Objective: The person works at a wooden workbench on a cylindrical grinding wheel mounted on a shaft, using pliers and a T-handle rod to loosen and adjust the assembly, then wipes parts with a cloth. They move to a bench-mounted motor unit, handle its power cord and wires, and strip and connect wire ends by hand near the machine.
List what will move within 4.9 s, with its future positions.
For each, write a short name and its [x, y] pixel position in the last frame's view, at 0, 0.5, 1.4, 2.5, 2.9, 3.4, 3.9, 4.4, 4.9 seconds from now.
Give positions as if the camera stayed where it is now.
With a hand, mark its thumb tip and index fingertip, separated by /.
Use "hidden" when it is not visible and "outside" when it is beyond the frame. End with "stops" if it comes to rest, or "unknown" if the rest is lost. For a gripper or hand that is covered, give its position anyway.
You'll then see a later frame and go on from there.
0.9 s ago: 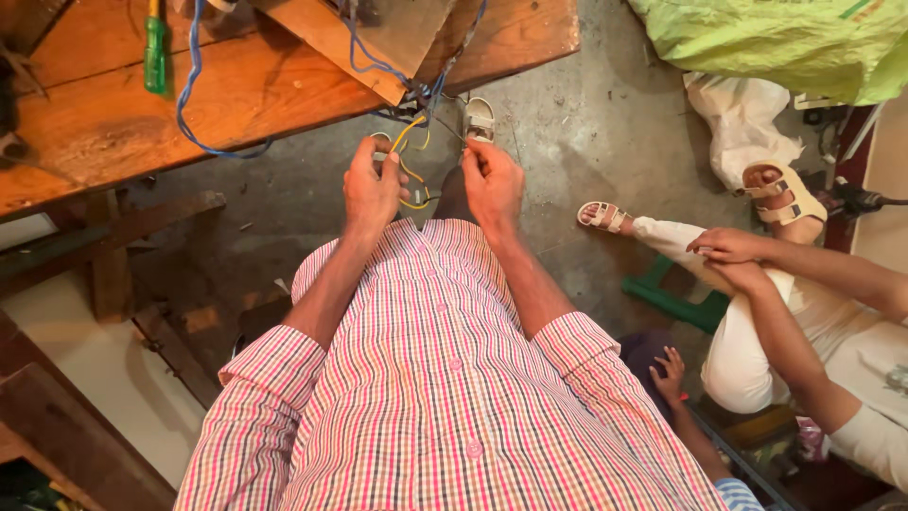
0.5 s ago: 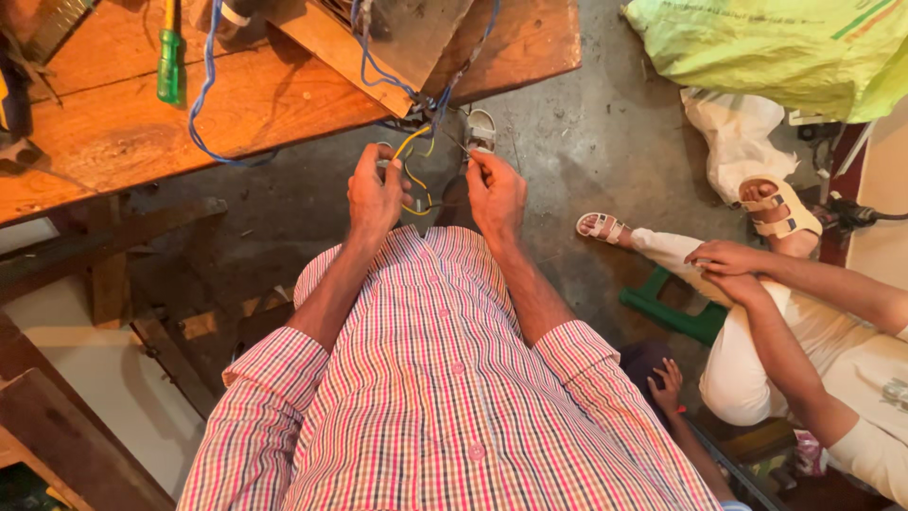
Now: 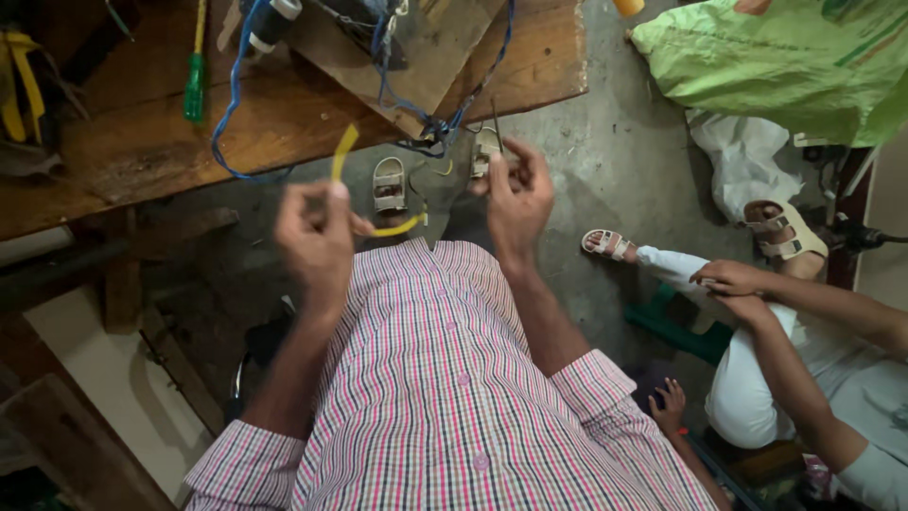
yellow wire: [338, 163] outside outside outside outside outside [396, 79] [417, 51] [387, 80]
black wire: [498, 135] [444, 61] [448, 67] [455, 50] [452, 53] [445, 56] [487, 47] outside [412, 30]
left hand: [340, 190]/[338, 194] outside/[296, 24] outside outside outside outside [394, 110]/[385, 118] [441, 73]/[431, 80] [410, 88]/[406, 99]
right hand: [494, 155]/[500, 140] [455, 84]/[457, 73] [459, 90]/[460, 79] [466, 73]/[467, 65] [463, 81]/[465, 72] [455, 82]/[459, 72] [489, 63]/[492, 51] [466, 20]/[471, 6] [436, 51]/[435, 34]

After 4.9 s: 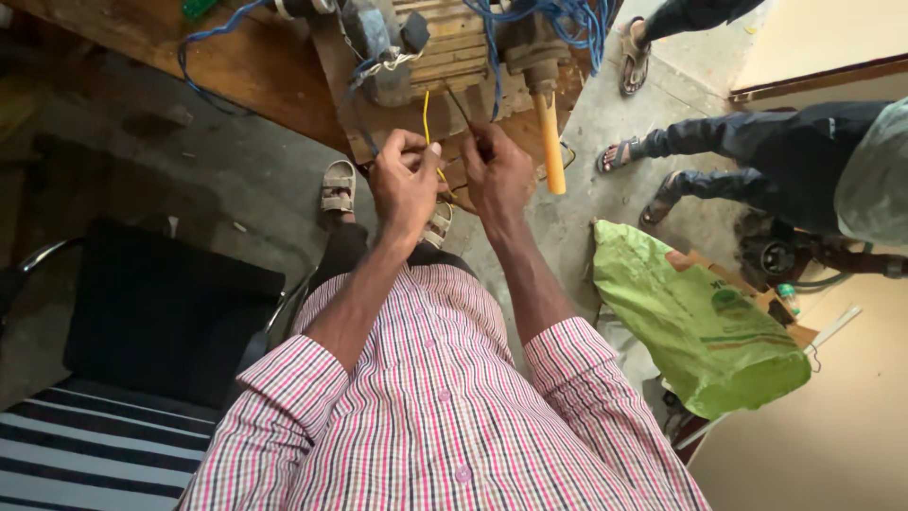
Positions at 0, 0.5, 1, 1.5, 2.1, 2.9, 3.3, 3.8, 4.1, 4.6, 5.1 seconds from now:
yellow wire: [426, 126] [414, 121] [409, 117] [419, 119] [419, 122] [411, 121] [410, 119] [408, 121] [407, 121] [406, 122] [406, 138]
black wire: [463, 112] [448, 108] [438, 99] [454, 110] [450, 112] [438, 111] [435, 109] [436, 111] [437, 110] [450, 108] [439, 106]
left hand: [436, 142]/[429, 146] [425, 137]/[417, 142] [418, 133]/[412, 139] [429, 139]/[422, 143] [429, 139]/[422, 145] [422, 135]/[418, 144] [418, 133]/[415, 142] [415, 134]/[408, 144] [416, 135]/[411, 144] [415, 135]/[411, 143] [414, 151]/[410, 159]
right hand: [468, 134]/[474, 125] [453, 131]/[459, 124] [445, 123]/[453, 115] [456, 132]/[462, 123] [453, 131]/[461, 128] [444, 132]/[450, 124] [442, 132]/[448, 124] [441, 133]/[448, 123] [445, 131]/[451, 120] [456, 128]/[462, 118] [448, 130]/[455, 120]

